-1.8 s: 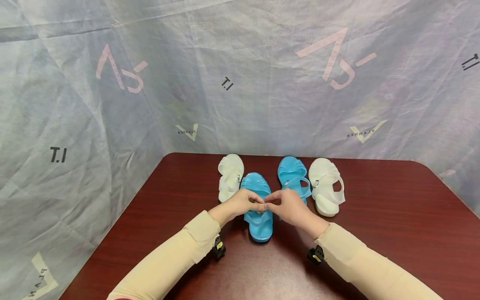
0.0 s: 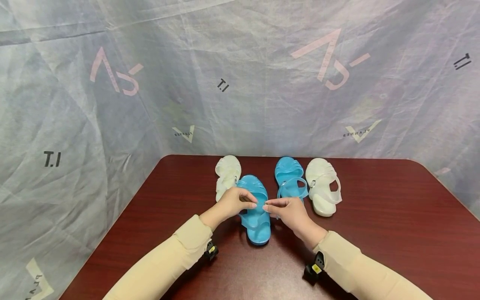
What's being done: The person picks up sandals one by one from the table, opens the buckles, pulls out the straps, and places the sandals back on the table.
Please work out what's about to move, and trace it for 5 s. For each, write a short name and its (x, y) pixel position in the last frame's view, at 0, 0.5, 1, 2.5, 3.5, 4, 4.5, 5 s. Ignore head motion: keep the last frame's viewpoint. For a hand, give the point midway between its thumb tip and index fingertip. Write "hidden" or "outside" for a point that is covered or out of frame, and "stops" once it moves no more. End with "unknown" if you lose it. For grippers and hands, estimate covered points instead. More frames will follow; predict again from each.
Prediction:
left hand: (258, 204) (257, 207) (250, 208) (260, 206) (242, 203) (243, 215) (248, 225) (248, 226)
right hand: (266, 206) (267, 205) (267, 205) (267, 205) (271, 211) (270, 221) (270, 227) (269, 227)

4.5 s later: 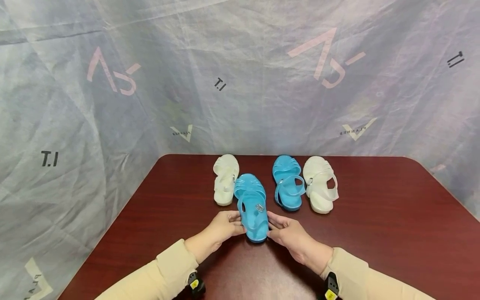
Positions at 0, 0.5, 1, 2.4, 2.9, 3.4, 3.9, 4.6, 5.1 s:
blue jelly sandal: (253, 208) (252, 208) (252, 207) (252, 202) (252, 199) (253, 197) (253, 197) (254, 194) (254, 192)
left hand: (247, 223) (247, 224) (246, 222) (246, 217) (246, 213) (246, 212) (247, 213) (247, 210) (246, 207)
right hand: (268, 224) (267, 224) (267, 223) (266, 219) (266, 216) (266, 215) (267, 214) (267, 210) (267, 208)

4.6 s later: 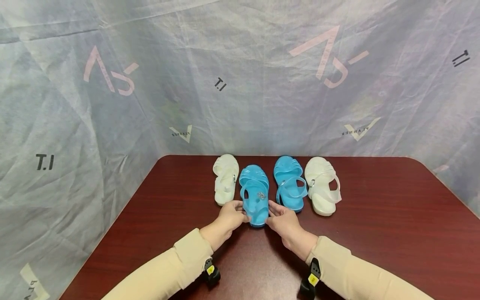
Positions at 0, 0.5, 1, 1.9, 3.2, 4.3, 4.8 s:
blue jelly sandal: (255, 196) (255, 194) (255, 192) (255, 189) (255, 185) stops
left hand: (248, 212) (248, 209) (248, 207) (248, 204) (249, 198) (248, 194) (247, 189)
right hand: (268, 212) (268, 210) (268, 208) (268, 204) (267, 200) (266, 197) (268, 193)

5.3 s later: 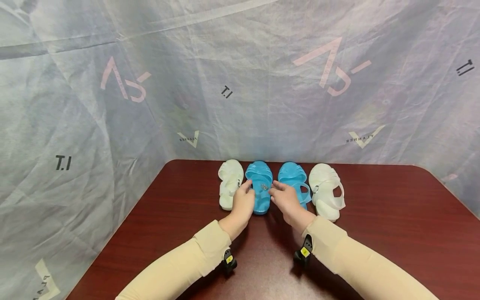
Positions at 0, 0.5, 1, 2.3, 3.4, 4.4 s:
left hand: (253, 184) (264, 181) (277, 185) (288, 194) unknown
right hand: (274, 186) (282, 177) (294, 176) (310, 184) (306, 198) (306, 201)

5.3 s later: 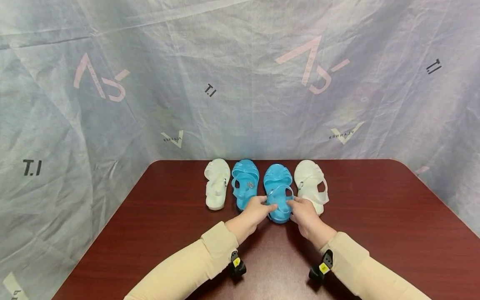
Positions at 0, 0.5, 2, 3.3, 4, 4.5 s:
blue jelly sandal: (278, 193) (278, 195) (279, 200) (279, 205) (279, 208) (279, 209)
left hand: (273, 202) (273, 203) (273, 209) (273, 215) (274, 218) (273, 220)
right hand: (291, 200) (290, 201) (290, 207) (290, 213) (291, 216) (292, 219)

